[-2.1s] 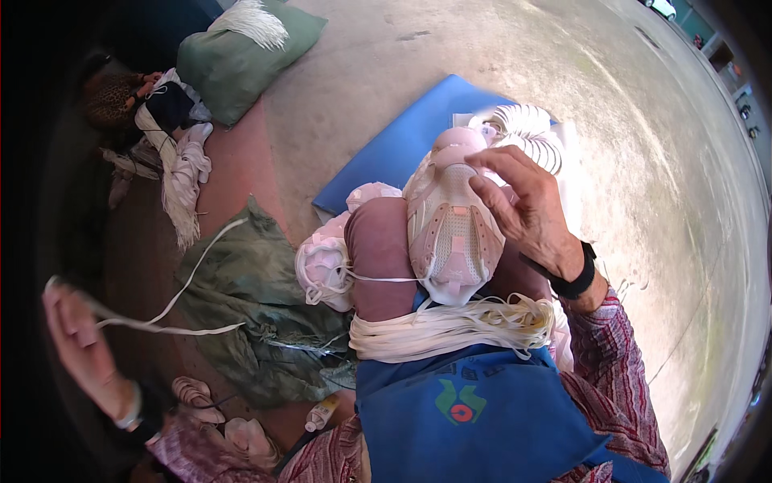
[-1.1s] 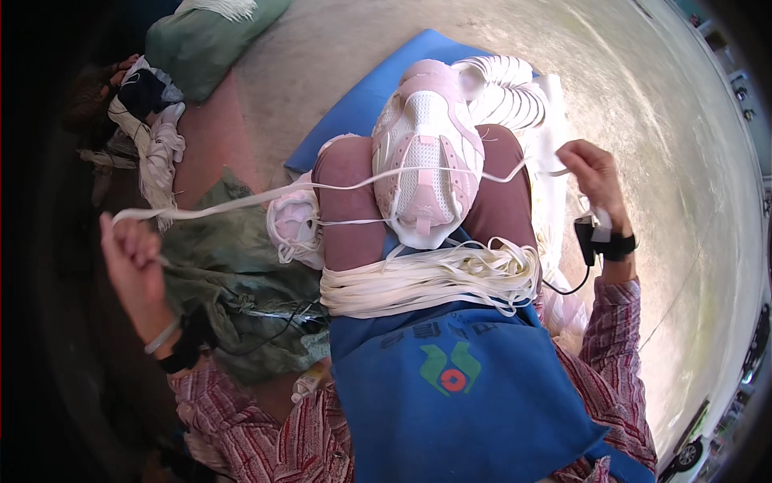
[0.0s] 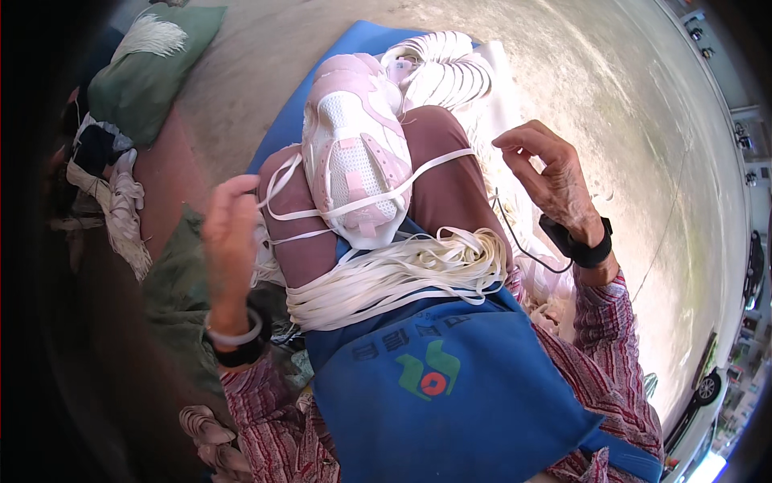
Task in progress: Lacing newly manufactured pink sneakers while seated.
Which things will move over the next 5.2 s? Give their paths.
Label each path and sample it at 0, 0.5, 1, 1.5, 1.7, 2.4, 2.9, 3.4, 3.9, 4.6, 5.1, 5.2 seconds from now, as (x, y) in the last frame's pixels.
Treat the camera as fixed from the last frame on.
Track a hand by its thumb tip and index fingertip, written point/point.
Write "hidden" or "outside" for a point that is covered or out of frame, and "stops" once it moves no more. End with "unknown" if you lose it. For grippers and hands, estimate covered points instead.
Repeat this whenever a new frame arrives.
white flat shoelace: (368, 202) (300, 238) (323, 237) (325, 252) (326, 252) (440, 141) (437, 145) (444, 140) (418, 195) (449, 164) (334, 262) (314, 274)
left hand: (241, 200)/(244, 183) (162, 301)/(130, 261) (218, 235)/(228, 231) (224, 236)/(248, 238) (235, 234)/(259, 230) (330, 201)/(308, 190) (320, 203)/(307, 198) (326, 187)/(311, 189) (334, 194)/(318, 183) (335, 208)/(320, 201) (294, 213)/(288, 215) (224, 229)/(227, 232)
right hand: (500, 157)/(491, 146) (428, 186)/(413, 175) (435, 192)/(423, 177) (486, 184)/(490, 173) (476, 158)/(470, 139) (390, 215)/(370, 168) (385, 222)/(348, 193) (404, 221)/(384, 170) (423, 203)/(416, 179) (383, 214)/(389, 187) (413, 199)/(409, 174) (416, 210)/(404, 188)

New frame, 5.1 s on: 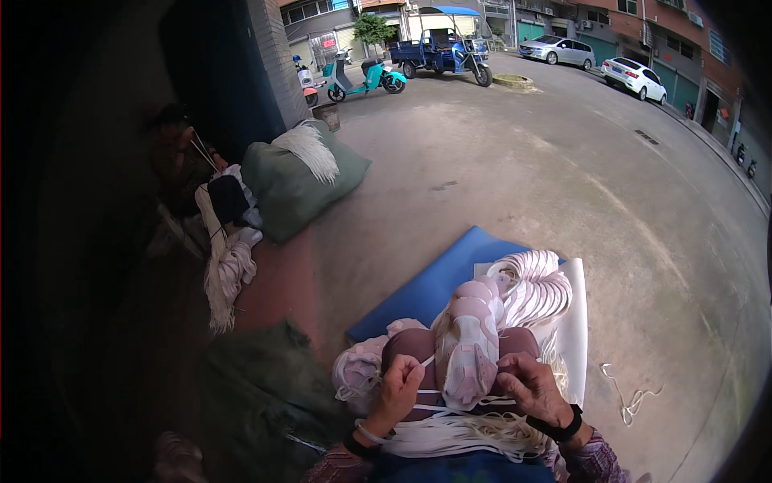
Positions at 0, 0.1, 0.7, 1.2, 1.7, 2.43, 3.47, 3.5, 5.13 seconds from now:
white flat shoelace: (432, 407) (423, 406) (440, 397) (448, 398) (474, 405) (468, 403) (500, 398) (495, 397) (486, 392)
left hand: (421, 369)/(415, 369) (379, 358)/(378, 361) (374, 375)/(377, 363) (408, 394)/(416, 386) (380, 381)/(390, 380) (409, 379)/(416, 374) (450, 398)/(461, 360) (450, 397)/(462, 360) (462, 352)/(465, 346)
right hand: (497, 381)/(498, 368) (499, 386)/(496, 374) (539, 375)/(540, 373) (532, 375)/(530, 370) (535, 373)/(532, 365) (526, 377)/(526, 372) (499, 363)/(495, 359) (496, 364)/(493, 358) (481, 354)/(482, 348)

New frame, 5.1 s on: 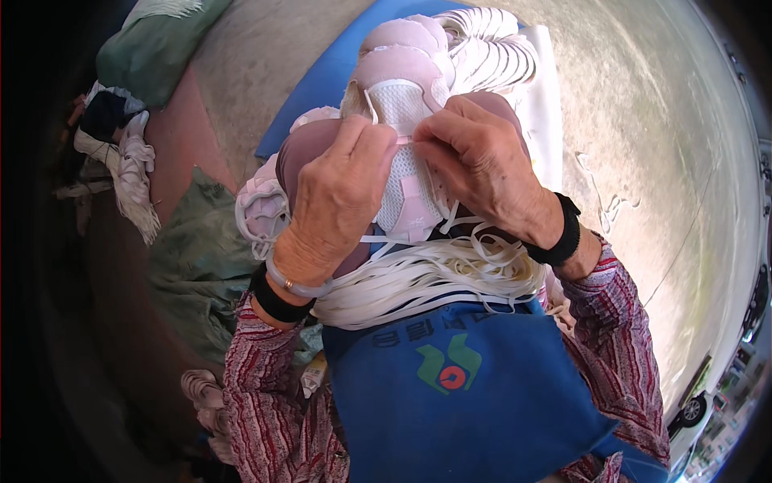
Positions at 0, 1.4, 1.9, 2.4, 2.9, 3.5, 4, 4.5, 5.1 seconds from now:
white flat shoelace: (449, 222) (350, 171) (369, 245) (360, 177) (324, 212) (264, 277) (414, 177) (371, 447) (404, 141)
left hand: (389, 151)/(392, 139) (334, 176)/(335, 173) (315, 181)/(334, 168) (378, 203)/(397, 203) unknown
right hand: (426, 149)/(425, 138) (386, 170)/(361, 150) (363, 199)/(345, 181) (361, 194)/(353, 177) (477, 174)/(467, 167) (423, 199)/(407, 173) (400, 209)/(384, 190) unknown

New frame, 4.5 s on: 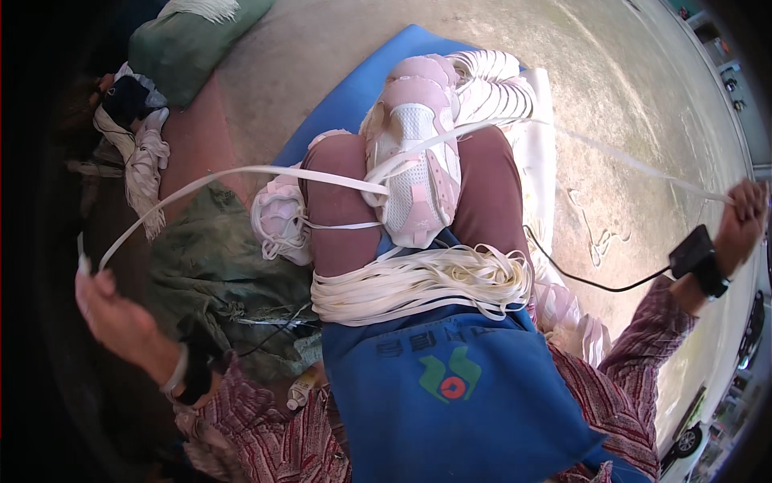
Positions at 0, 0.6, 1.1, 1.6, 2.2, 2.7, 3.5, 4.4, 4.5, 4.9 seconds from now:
left hand: (89, 278)/(88, 265) (365, 177)/(366, 159) (359, 162)/(360, 153) (373, 190)/(377, 186) (373, 163)/(372, 161) (378, 150)/(377, 145) (392, 142)/(383, 143) (395, 143)/(379, 143) (394, 158)/(382, 140) (393, 175)/(386, 133)
right hand: (761, 188)/(760, 194) (456, 172)/(450, 154) (463, 148)/(452, 133) (453, 167)/(453, 160) (447, 166)/(447, 161) (441, 159)/(445, 159) (441, 175)/(439, 150) (430, 170)/(432, 153) (428, 169)/(429, 155) (431, 175)/(426, 151)

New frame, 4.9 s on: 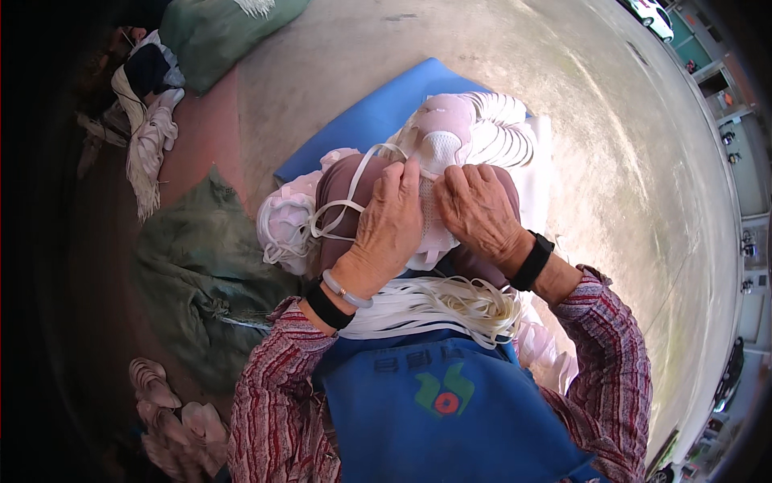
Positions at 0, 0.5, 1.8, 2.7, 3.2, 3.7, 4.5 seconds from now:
left hand: (414, 201)/(415, 159) (419, 198)/(420, 160) (417, 183)/(411, 171) (423, 181)/(424, 163) (408, 197)/(412, 159) (405, 197)/(418, 177) (409, 189)/(414, 175)
right hand: (449, 205)/(448, 182) (452, 209)/(451, 192) (435, 194)/(448, 196) (439, 186)/(448, 196) (433, 187)/(438, 195) (426, 199)/(436, 202) (427, 191)/(435, 193)

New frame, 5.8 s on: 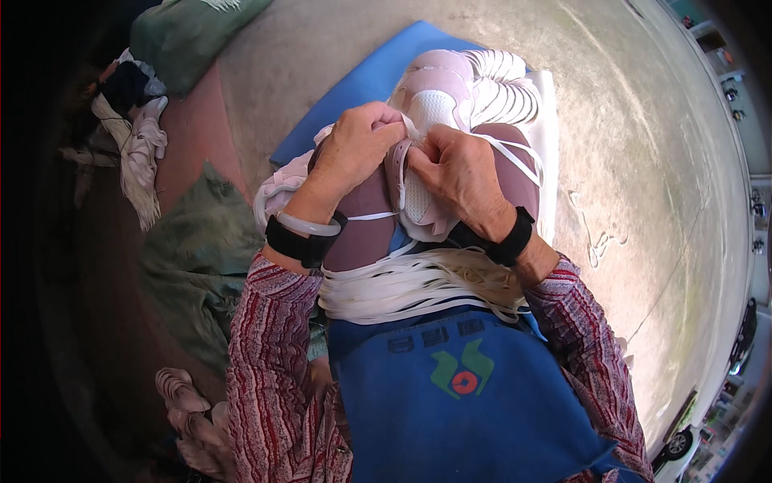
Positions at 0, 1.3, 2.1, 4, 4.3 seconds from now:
white flat shoelace: (411, 130) (415, 132) (422, 138) (530, 188) (521, 252)
pink and white sneaker upper: (420, 151) (427, 150) (427, 153) (446, 145) (446, 145)
left hand: (402, 127)/(400, 127) (392, 161)/(402, 146) (394, 155)/(398, 130) (446, 171)/(447, 193) (475, 154)/(503, 182)
right hand: (419, 150)/(431, 161) (416, 159)/(429, 155) (420, 169)/(438, 165) (693, 241)/(681, 252) (736, 351)/(721, 351)

